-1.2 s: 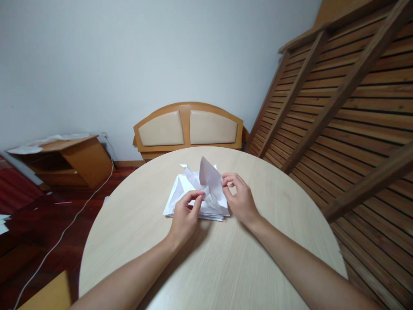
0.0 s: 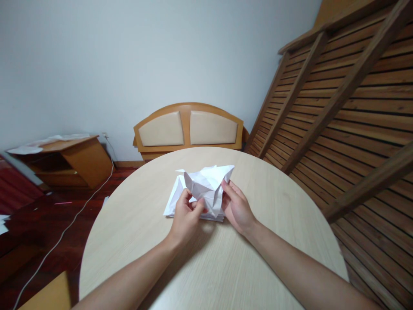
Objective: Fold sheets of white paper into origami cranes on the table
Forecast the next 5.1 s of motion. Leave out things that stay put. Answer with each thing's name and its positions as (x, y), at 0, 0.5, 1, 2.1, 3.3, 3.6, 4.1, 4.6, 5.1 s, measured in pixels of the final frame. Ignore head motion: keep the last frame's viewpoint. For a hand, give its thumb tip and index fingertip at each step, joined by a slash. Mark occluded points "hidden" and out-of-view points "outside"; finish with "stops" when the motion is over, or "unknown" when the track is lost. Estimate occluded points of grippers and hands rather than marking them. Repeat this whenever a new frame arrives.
white origami paper sheet: (206, 189) (217, 185) (224, 198) (200, 191) (202, 198) stops
left hand: (207, 197)/(200, 194) (203, 192)/(204, 188) (209, 198)/(196, 179) (198, 187)/(194, 183) (198, 187)/(196, 183) (198, 187)/(194, 182) (201, 190)/(196, 184) (201, 190)/(194, 185) (197, 187)/(193, 184)
right hand: (221, 179)/(214, 181) (232, 174)/(219, 178) (222, 180)/(217, 184) (212, 201)/(214, 194) (215, 195)/(214, 194) (217, 194)/(217, 188) (213, 205)/(209, 199) (211, 208)/(211, 204) (209, 212)/(216, 206)

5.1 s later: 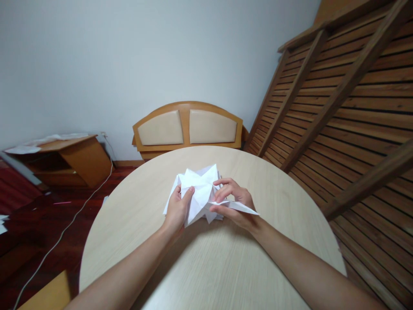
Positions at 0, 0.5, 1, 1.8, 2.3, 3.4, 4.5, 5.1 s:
white origami paper sheet: (203, 195) (202, 192) (204, 191) (206, 186) (205, 185) (201, 190) (189, 189) (173, 180)
stack of white paper sheets: (194, 193) (194, 193) (194, 193) (194, 193) (194, 193) (194, 193) (186, 188) (174, 180)
left hand: (197, 186)/(193, 183) (190, 182)/(182, 175) (191, 184)/(180, 175) (179, 174)/(182, 171) (182, 164)/(178, 172) (199, 194)/(195, 182) (188, 191)/(183, 180) (203, 197)/(205, 188)
right hand: (210, 210)/(217, 204) (207, 205)/(212, 188) (216, 193)/(230, 174) (232, 172)/(228, 177) (225, 169)/(224, 179) (208, 194)/(210, 188) (198, 200)/(204, 187) (231, 178)/(227, 176)

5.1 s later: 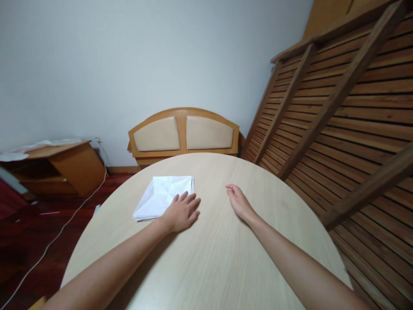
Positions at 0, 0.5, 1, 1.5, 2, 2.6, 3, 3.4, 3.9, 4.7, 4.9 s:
white origami paper sheet: (166, 195) (134, 187) (132, 187) (132, 187) (132, 187) (133, 188) (134, 188) (134, 186) (139, 186) (201, 212) (210, 215)
stack of white paper sheets: (165, 199) (133, 190) stops
left hand: (198, 211)/(200, 200) (166, 194)/(171, 190) (197, 210)/(199, 197) (197, 209)/(199, 198) (155, 189)/(146, 182) (155, 192)/(146, 189) (156, 192)/(145, 187) (151, 192)/(149, 196) (164, 189)/(165, 192) (204, 221)/(204, 204) (208, 218)/(208, 210)
right hand: (228, 189)/(224, 186) (210, 204)/(214, 193) (208, 210)/(208, 196) stops

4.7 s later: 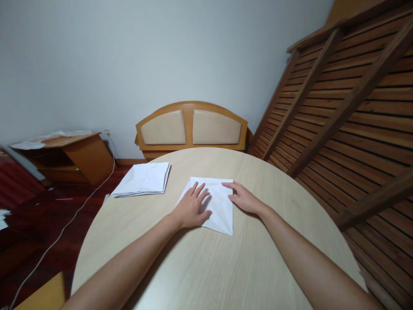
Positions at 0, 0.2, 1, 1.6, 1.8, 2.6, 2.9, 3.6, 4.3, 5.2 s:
white origami paper sheet: (210, 204) (219, 208) (217, 211) (210, 201) (211, 200) (211, 198) (211, 199) (211, 198) (212, 197) (212, 195)
left hand: (211, 214)/(211, 197) (216, 211)/(216, 203) (209, 206)/(206, 190) (206, 207)/(208, 190) (206, 211)/(206, 194) (208, 228)/(214, 202) (207, 229)/(212, 204) (205, 227)/(210, 204) (203, 229)/(209, 205) (197, 227)/(209, 206)
right hand: (230, 195)/(222, 184) (225, 190)/(222, 182) (216, 204)/(219, 189) (209, 210)/(209, 191) (213, 212)/(211, 191) (213, 226)/(208, 196) (218, 228)/(212, 195) (221, 229)/(213, 197) (223, 229)/(215, 198) (225, 228)/(215, 199)

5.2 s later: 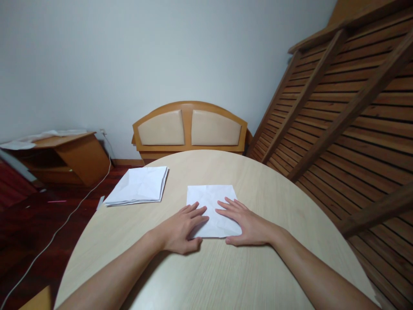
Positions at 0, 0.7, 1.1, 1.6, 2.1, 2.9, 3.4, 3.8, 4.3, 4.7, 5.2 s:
left hand: (196, 245)/(209, 220) (194, 224)/(204, 221) (194, 204)/(188, 218) (201, 212)/(203, 191) (206, 230)/(212, 212) (212, 229)/(208, 205) (207, 237)/(210, 219) (206, 227)/(208, 225) (200, 237)/(210, 215) (198, 214)/(205, 212) (205, 205)/(203, 205)
right hand: (227, 247)/(215, 211) (229, 237)/(219, 213) (234, 226)/(222, 207) (231, 203)/(234, 184) (216, 224)/(210, 205) (216, 224)/(213, 201) (218, 231)/(213, 208) (218, 230)/(212, 221) (225, 214)/(220, 215) (225, 209)/(222, 210) (229, 201)/(228, 197)

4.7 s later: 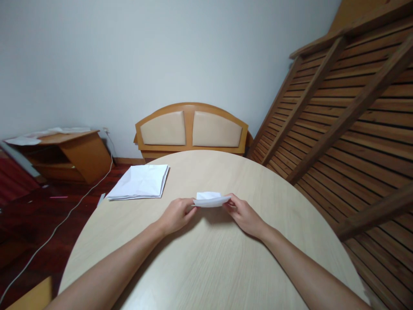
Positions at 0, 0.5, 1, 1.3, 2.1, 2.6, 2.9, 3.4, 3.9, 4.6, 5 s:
white origami paper sheet: (210, 201) (214, 200) (212, 207) (211, 207) (212, 207) (214, 208) (215, 213) (215, 210) (218, 219) (215, 204) (209, 205)
left hand: (197, 208)/(204, 207) (204, 198)/(202, 199) (203, 199)/(198, 189) (201, 197)/(202, 194) (204, 209)/(208, 209) (205, 204)/(205, 208) (203, 201)/(202, 204) (203, 202)/(200, 207) (203, 206)/(205, 202) (200, 205)/(205, 200) (199, 210)/(203, 209)
right hand: (223, 203)/(220, 205) (226, 196)/(226, 192) (223, 197)/(227, 187) (219, 204)/(219, 196) (218, 212)/(216, 211) (221, 205)/(216, 202) (220, 201)/(216, 201) (222, 203)/(220, 196) (221, 204)/(217, 196) (221, 215)/(218, 217) (219, 216)/(214, 215)

